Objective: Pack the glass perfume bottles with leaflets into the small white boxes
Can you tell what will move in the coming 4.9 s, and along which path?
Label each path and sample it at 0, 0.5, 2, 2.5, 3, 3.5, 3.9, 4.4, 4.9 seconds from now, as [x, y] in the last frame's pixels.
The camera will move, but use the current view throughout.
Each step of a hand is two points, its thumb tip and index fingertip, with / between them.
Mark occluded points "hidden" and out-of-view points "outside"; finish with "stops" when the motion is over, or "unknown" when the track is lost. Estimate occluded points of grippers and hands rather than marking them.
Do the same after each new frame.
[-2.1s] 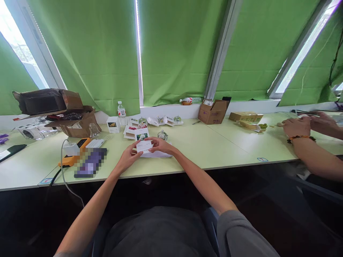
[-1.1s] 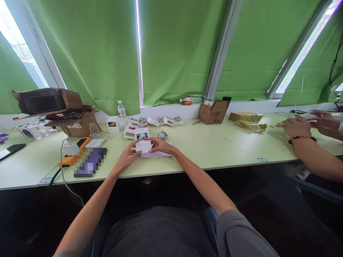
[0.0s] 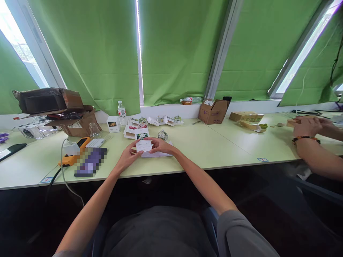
right hand: [150, 154]/[144, 139] [150, 153]/[144, 139] [149, 151]/[145, 139] [150, 151]/[144, 139] [150, 152]/[145, 139] [150, 151]/[145, 139] [149, 150]/[145, 140] [149, 151]/[148, 134] [148, 147]/[148, 150]

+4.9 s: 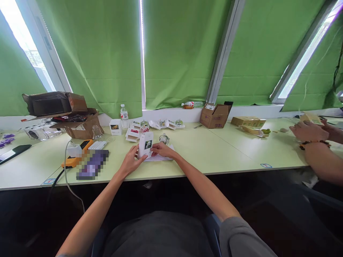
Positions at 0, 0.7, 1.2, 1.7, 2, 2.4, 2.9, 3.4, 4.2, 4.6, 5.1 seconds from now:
small white printed box: [146, 145] [145, 150] [139, 147] [135, 149] [127, 151] stops
plain white folding card insert: [158, 158] [158, 158] [158, 158] [158, 158] [158, 158] [158, 158] [158, 155] [159, 151] [151, 142] [147, 142] [147, 142]
left hand: [146, 156]/[143, 145] [147, 157]/[145, 143] [142, 153]/[135, 143] [139, 155]/[140, 150] [142, 156]/[138, 148] [143, 156]/[140, 148] [146, 157]/[146, 153] [151, 160]/[149, 165] [148, 152]/[153, 160] [147, 153]/[149, 156] [147, 152]/[147, 153]
right hand: [150, 150]/[150, 153] [150, 152]/[148, 154] [150, 151]/[149, 153] [150, 152]/[148, 152] [150, 153]/[148, 152] [166, 141]/[164, 142] [171, 151]/[175, 152] [173, 142]/[173, 144] [170, 139]/[166, 141] [161, 144]/[160, 144] [158, 147]/[159, 151]

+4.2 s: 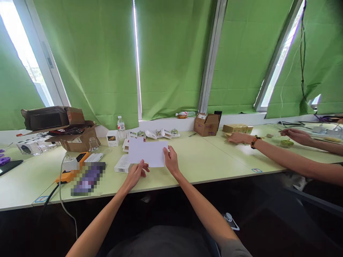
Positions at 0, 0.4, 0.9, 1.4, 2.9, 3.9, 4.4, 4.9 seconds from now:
plain white folding card insert: [147, 153] [144, 153] [144, 152] [148, 155] [151, 157] stops
left hand: [145, 163]/[150, 170] [145, 163]/[146, 167] [145, 162]/[144, 163] [143, 161]/[144, 161] [144, 166]/[145, 156] [147, 163]/[146, 160] stops
right hand: [165, 149]/[163, 150] [157, 153]/[156, 154] [155, 157]/[155, 161] [154, 158]/[155, 163] [156, 159]/[156, 162] [157, 159]/[159, 163] [159, 151]/[158, 160] [159, 151]/[155, 160]

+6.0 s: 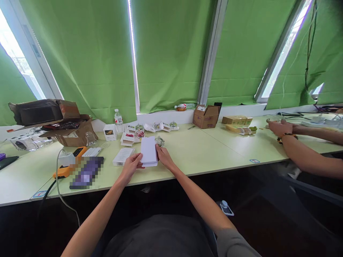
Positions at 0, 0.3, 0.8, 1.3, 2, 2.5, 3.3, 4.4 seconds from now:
plain white folding card insert: [149, 151] [149, 152] [145, 149] stops
left hand: [143, 156]/[145, 154] [143, 155]/[144, 154] [140, 154]/[142, 153] [138, 153]/[140, 153] [139, 153]/[140, 152] [140, 154]/[140, 152] [141, 154]/[137, 146] [142, 155]/[141, 149]
right hand: [156, 144]/[156, 154] [156, 144]/[156, 155] [155, 148]/[153, 144] [152, 161]/[149, 141] [149, 160]/[145, 147] [148, 160]/[145, 147] [147, 159]/[146, 147] [147, 157]/[146, 148]

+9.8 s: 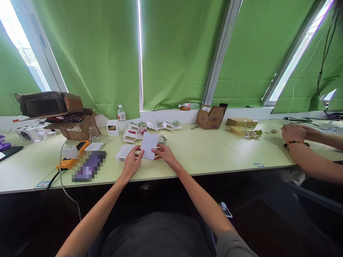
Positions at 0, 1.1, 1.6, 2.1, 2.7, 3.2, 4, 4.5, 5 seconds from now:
small white printed box: [123, 153] [130, 152] [132, 152] [133, 154] [131, 156] [133, 154] [137, 149] [141, 148] [145, 150]
plain white folding card insert: [149, 146] [148, 146] [149, 146] [149, 145] [150, 145] [154, 141] [163, 135] [165, 134] [167, 132]
left hand: [144, 152]/[142, 147] [133, 155]/[130, 150] [135, 155]/[129, 150] [137, 161]/[130, 150] [133, 153]/[128, 148] [131, 150]/[129, 144] [133, 150]/[133, 145] [137, 153]/[136, 147] [142, 157]/[135, 139]
right hand: [152, 149]/[151, 146] [153, 150]/[151, 146] [153, 150]/[152, 147] [153, 149]/[152, 146] [154, 148]/[153, 146] [157, 145]/[157, 143] [166, 139]/[164, 139] [168, 139]/[166, 138] [170, 137]/[168, 136]

